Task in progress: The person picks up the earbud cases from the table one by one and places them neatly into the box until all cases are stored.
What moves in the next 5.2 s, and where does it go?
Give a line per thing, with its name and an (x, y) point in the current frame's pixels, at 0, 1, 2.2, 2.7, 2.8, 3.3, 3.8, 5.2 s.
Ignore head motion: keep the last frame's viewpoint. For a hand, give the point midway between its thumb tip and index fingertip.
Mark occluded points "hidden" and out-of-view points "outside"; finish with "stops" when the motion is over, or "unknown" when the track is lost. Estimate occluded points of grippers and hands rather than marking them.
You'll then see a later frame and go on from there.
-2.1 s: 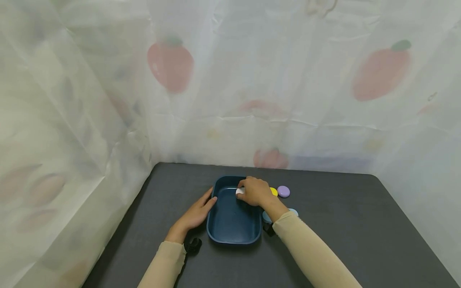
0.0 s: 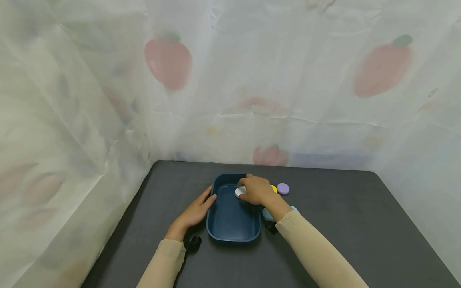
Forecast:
right hand: (233, 192) (239, 187) (249, 188) (253, 189) (254, 190) (258, 194) (261, 198) (261, 210)

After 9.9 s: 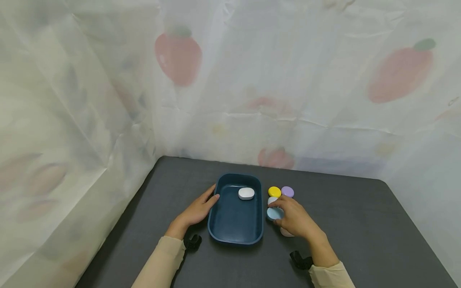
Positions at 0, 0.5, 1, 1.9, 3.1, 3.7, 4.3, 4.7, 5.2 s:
light blue oval earbud case: (275, 214) (274, 213) (274, 211) (273, 208) (266, 203) (260, 201) (254, 201) (252, 201) (250, 203)
right hand: (267, 216) (265, 215) (265, 212) (264, 208) (255, 203) (249, 201) (244, 201) (242, 202) (241, 203)

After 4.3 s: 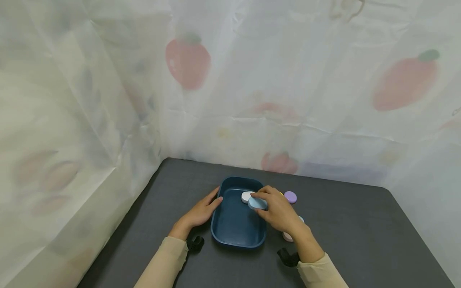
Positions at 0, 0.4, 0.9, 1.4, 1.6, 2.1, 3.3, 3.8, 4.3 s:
light blue oval earbud case: (258, 204) (255, 204) (254, 205) (253, 206) (253, 207) (252, 207) stops
right hand: (248, 204) (245, 204) (244, 206) (244, 207) (243, 207) (242, 208) stops

